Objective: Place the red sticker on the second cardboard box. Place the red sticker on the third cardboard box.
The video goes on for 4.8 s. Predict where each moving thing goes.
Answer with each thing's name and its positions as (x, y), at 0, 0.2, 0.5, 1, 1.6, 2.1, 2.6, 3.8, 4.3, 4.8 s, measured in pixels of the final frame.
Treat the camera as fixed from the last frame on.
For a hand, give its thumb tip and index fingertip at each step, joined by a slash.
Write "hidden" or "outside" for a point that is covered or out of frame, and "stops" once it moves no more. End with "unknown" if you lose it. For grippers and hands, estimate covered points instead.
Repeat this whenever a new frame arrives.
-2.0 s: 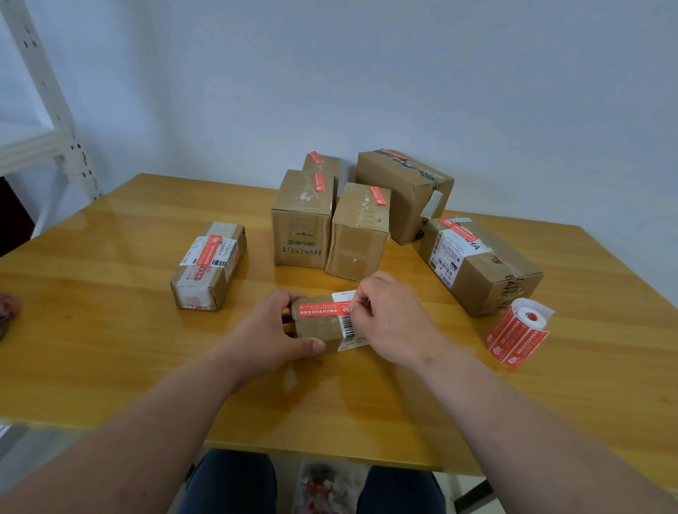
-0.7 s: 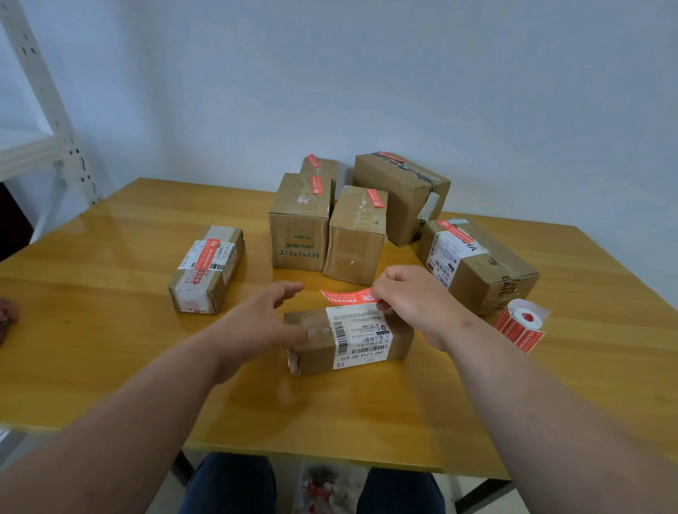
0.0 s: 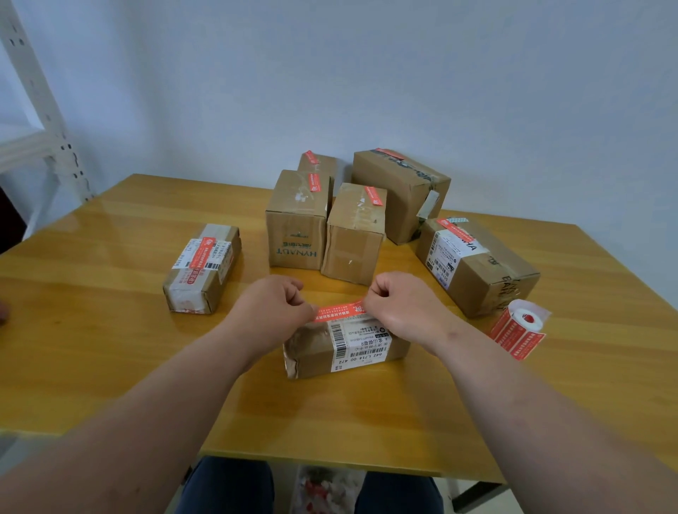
small cardboard box with white label: (345, 340) (345, 342) (344, 339) (343, 340) (344, 340) (344, 340) (346, 340) (258, 275) (234, 276) (231, 230)
red sticker: (339, 312) (340, 316) (340, 319) (340, 319) (343, 324) (343, 319) (349, 323) (261, 271) (233, 264) (231, 222)
left hand: (317, 308)/(306, 320) (319, 311)/(309, 323) (322, 310)/(309, 322) (319, 307)/(306, 320) (324, 321)/(303, 310) (348, 317)/(317, 306) (325, 309)/(319, 303) (262, 279)/(267, 286) (259, 296)/(235, 268) (214, 254)/(235, 226)
right hand: (360, 295)/(371, 309) (359, 303)/(370, 312) (359, 306)/(370, 316) (358, 306)/(370, 316) (362, 316)/(381, 297) (337, 323)/(366, 305) (365, 309)/(369, 310) (263, 294)/(287, 282) (261, 251)/(255, 217) (249, 228)/(274, 204)

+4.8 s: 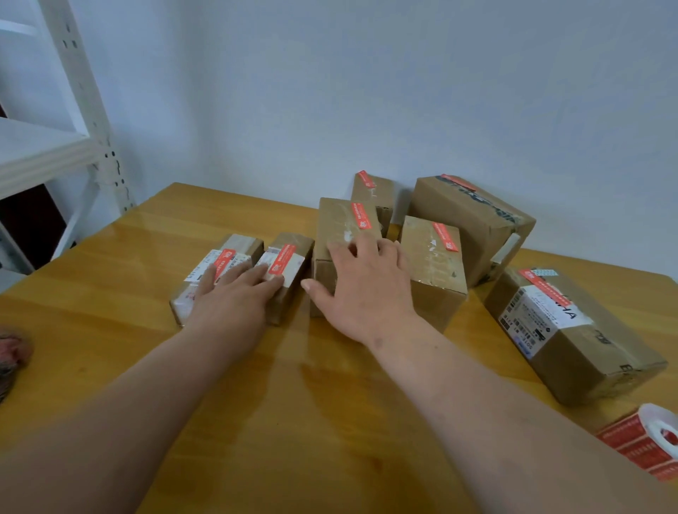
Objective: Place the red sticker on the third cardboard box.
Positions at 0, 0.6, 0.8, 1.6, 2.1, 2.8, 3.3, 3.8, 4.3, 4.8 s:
HYNAUT cardboard box: (344, 252) (343, 306) (362, 330) (410, 372) (412, 374) (414, 376) (416, 376) (417, 380) (414, 401) (415, 404)
red sticker: (361, 216) (353, 254) (353, 284) (384, 320) (383, 320) (384, 321) (386, 320) (389, 320) (399, 339) (390, 336)
left hand: (260, 297)/(285, 262) (304, 258)/(302, 236) (332, 283)/(324, 252) (399, 374)/(386, 307) (399, 373)/(386, 307) (396, 373)/(386, 307) (410, 359)/(400, 316) (422, 358)/(409, 315) (460, 387)/(410, 341) (469, 422)/(408, 333)
right hand: (306, 276)/(334, 244) (360, 346)/(363, 296) (421, 371)/(405, 333) (445, 333)/(424, 321) (439, 321)/(436, 332) (441, 325)/(415, 319) (449, 332)/(436, 327) (440, 323)/(441, 329) (442, 344)/(443, 348) (444, 327)/(445, 334)

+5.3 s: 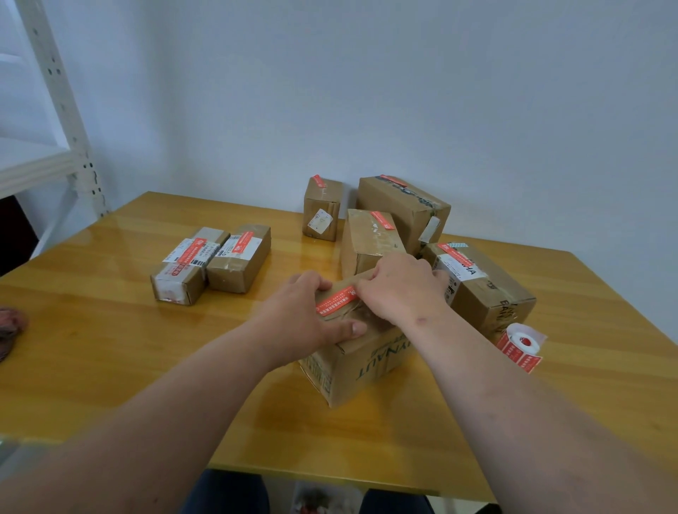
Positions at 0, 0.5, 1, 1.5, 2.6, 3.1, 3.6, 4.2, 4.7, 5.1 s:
HYNAUT cardboard box: (353, 342) (354, 343) (356, 342) (356, 344) (366, 337) stops
red sticker: (337, 302) (338, 301) (340, 299) (337, 302) (367, 251) (366, 287) (370, 297) stops
left hand: (368, 323)/(335, 278) (368, 323)/(335, 278) (369, 325)/(334, 279) (366, 324)/(332, 278) (357, 326)/(334, 280) (365, 286)/(347, 307) (358, 294)/(343, 307) (361, 291)/(351, 302) (364, 297)/(341, 289) (344, 290)/(345, 288)
right hand: (361, 268)/(373, 279) (360, 273)/(369, 282) (358, 268)/(365, 289) (347, 276)/(353, 288) (388, 224)/(387, 238) (383, 257)/(387, 277) (386, 276)/(396, 289) (387, 280)/(401, 292) (393, 285)/(401, 288) (403, 273)/(405, 273)

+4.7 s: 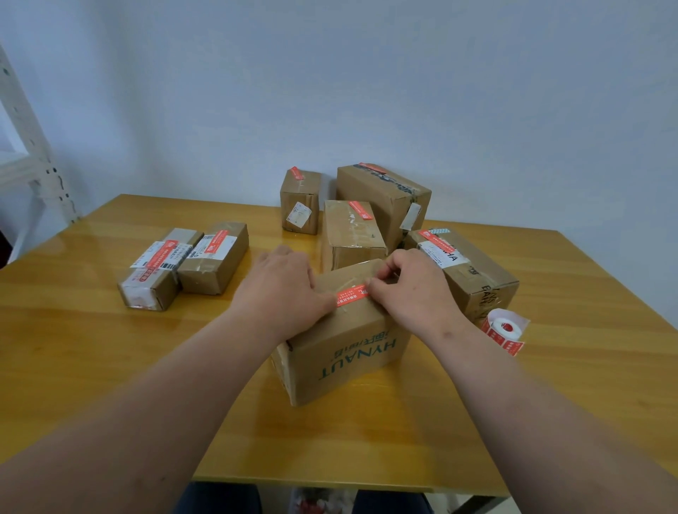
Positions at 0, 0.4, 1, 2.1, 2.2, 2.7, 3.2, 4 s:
left hand: (336, 292)/(313, 285) (317, 286)/(317, 284) (324, 292)/(318, 285) (338, 296)/(319, 288) (332, 299)/(319, 289) (332, 300)/(319, 292) (327, 293)/(316, 289) (316, 292)/(316, 287)
right hand: (368, 277)/(376, 280) (377, 265)/(380, 265) (406, 272)/(383, 264) (346, 291)/(372, 255) (364, 285)/(372, 255) (372, 270)/(371, 254) (381, 271)/(371, 251) (382, 286)/(380, 266)

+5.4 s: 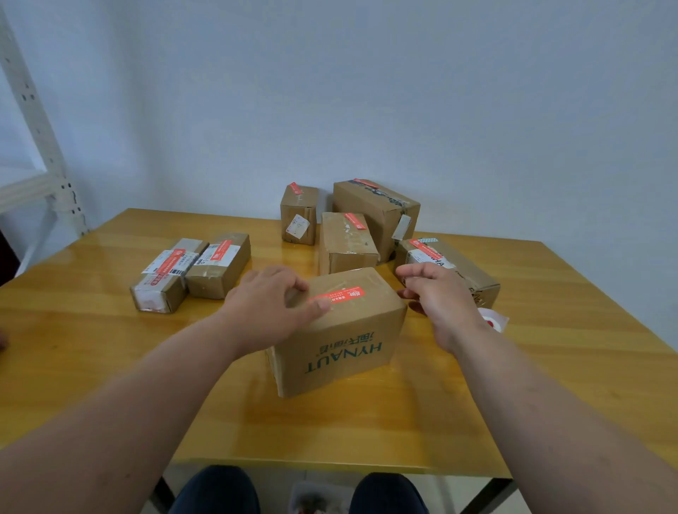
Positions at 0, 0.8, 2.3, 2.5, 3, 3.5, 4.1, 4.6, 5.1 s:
HYNAUT cardboard box: (337, 330) (322, 336) (328, 329) (328, 329) (329, 328) (333, 323) stops
red sticker: hidden (295, 320) (298, 288) (300, 287) (301, 282) (326, 261) (331, 279) (338, 274) (333, 286)
left hand: (330, 303)/(313, 287) (261, 285)/(264, 320) (318, 313)/(298, 271) (317, 312)/(298, 271) (318, 311)/(298, 271) (317, 295)/(293, 254) (321, 263)/(305, 290) (320, 260)/(298, 289) (314, 281)/(305, 293)
right hand: (411, 284)/(394, 271) (356, 321)/(361, 284) (320, 265)/(321, 266) (321, 261)/(319, 269) (317, 253)/(318, 262) (345, 241)/(341, 249) (351, 254)/(352, 265) (356, 255)/(355, 266) (358, 265)/(358, 274)

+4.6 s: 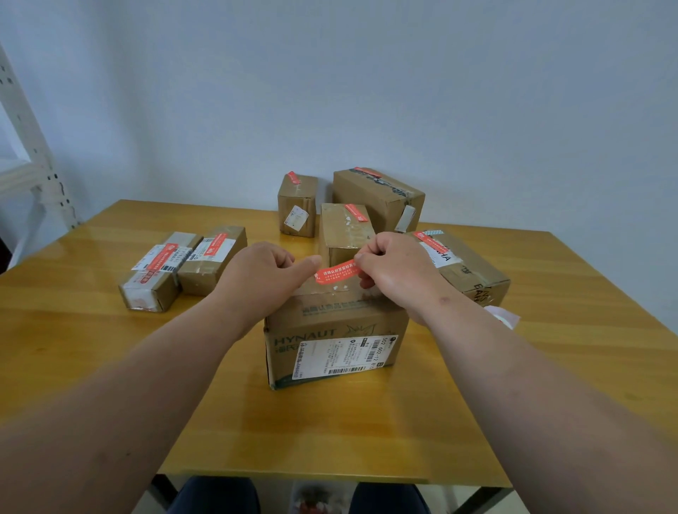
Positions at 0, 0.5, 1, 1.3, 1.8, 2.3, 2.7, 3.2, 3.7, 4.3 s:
red sticker: (338, 272) (333, 284) (336, 289) (337, 289) (340, 292) (335, 293) (338, 292) (344, 291) (329, 293) (336, 293)
left hand: (319, 257)/(296, 288) (313, 279)/(303, 292) (317, 280)/(305, 294) (316, 282)/(302, 295) (318, 289)/(306, 277) (328, 294)/(310, 267) (332, 281)/(306, 269) (323, 284)/(304, 269) (314, 283)/(307, 269) (309, 283)/(304, 267)
right hand: (357, 251)/(356, 263) (360, 263)/(360, 272) (358, 266)/(360, 273) (358, 267)/(360, 272) (371, 275)/(366, 265) (347, 289)/(363, 256) (346, 271)/(363, 256) (366, 271)/(362, 255) (338, 284)/(361, 257) (360, 269)/(361, 255)

